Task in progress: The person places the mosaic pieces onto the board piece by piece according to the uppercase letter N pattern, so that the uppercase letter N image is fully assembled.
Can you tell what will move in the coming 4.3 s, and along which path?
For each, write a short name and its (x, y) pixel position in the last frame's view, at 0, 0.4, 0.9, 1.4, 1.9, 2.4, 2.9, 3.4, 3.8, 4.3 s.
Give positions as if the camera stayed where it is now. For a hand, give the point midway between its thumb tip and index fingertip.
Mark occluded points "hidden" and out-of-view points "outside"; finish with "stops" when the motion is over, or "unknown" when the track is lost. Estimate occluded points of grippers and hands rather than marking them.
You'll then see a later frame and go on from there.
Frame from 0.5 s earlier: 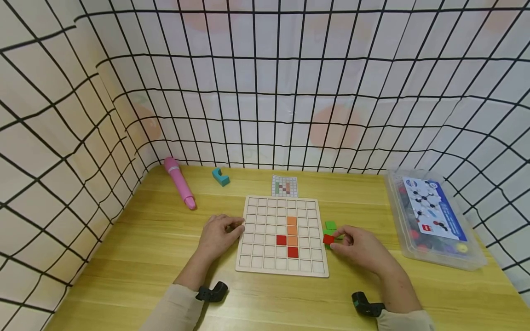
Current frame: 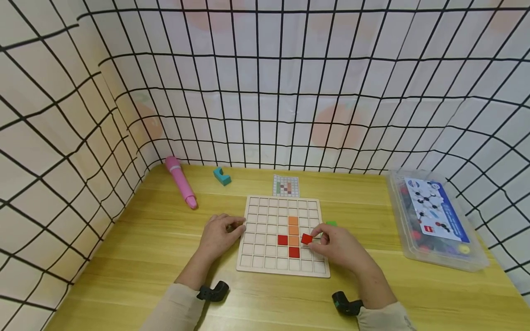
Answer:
red square tile: (306, 239) (291, 237) (277, 234) (274, 228) stops
right hand: (313, 242) (297, 239) (284, 235) (280, 228) (278, 229) (289, 228) (314, 234) (331, 241) (338, 245) (339, 247)

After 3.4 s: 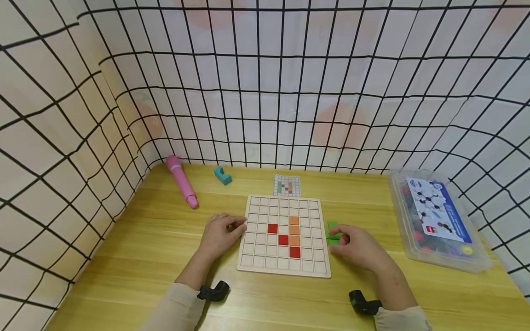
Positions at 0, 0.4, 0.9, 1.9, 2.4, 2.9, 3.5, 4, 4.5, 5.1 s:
green square tile: (333, 243) (333, 244) (333, 245) (308, 231) (280, 226) (266, 220) stops
right hand: (332, 241) (339, 245) (340, 247) (315, 233) (285, 228) (272, 221) (269, 217) (282, 215) (310, 226) (333, 234)

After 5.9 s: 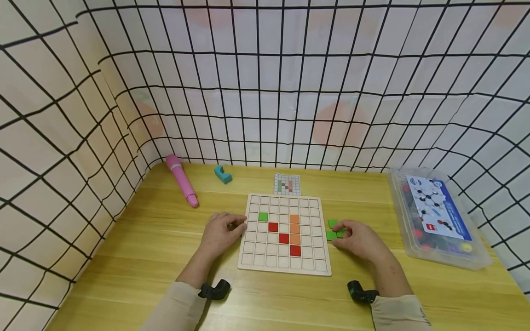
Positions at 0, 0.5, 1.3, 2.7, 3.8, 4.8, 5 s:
green square tile: (331, 235) (332, 235) (317, 229) (262, 226) stops
right hand: (335, 237) (338, 237) (321, 231) (268, 227) (276, 223) (330, 230) (335, 231)

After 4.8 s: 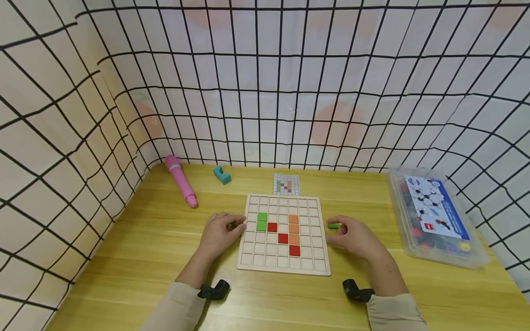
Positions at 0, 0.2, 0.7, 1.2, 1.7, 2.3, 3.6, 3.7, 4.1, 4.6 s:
green square tile: (341, 233) (341, 233) (342, 234) (342, 234) (342, 232) (328, 229) (274, 237) (271, 237) (265, 237) (261, 236)
right hand: (329, 230) (334, 231) (347, 233) (348, 234) (348, 234) (333, 230) (280, 241) (276, 240) (270, 238) (267, 237)

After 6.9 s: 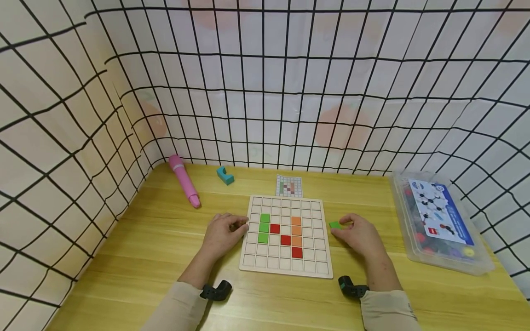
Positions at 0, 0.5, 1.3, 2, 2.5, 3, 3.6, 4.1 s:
green square tile: (335, 225) (335, 226) (335, 226) (318, 220) (296, 231) (273, 245) (263, 248) (261, 249)
right hand: (339, 226) (341, 227) (343, 228) (325, 223) (303, 234) (280, 247) (272, 250) (269, 249)

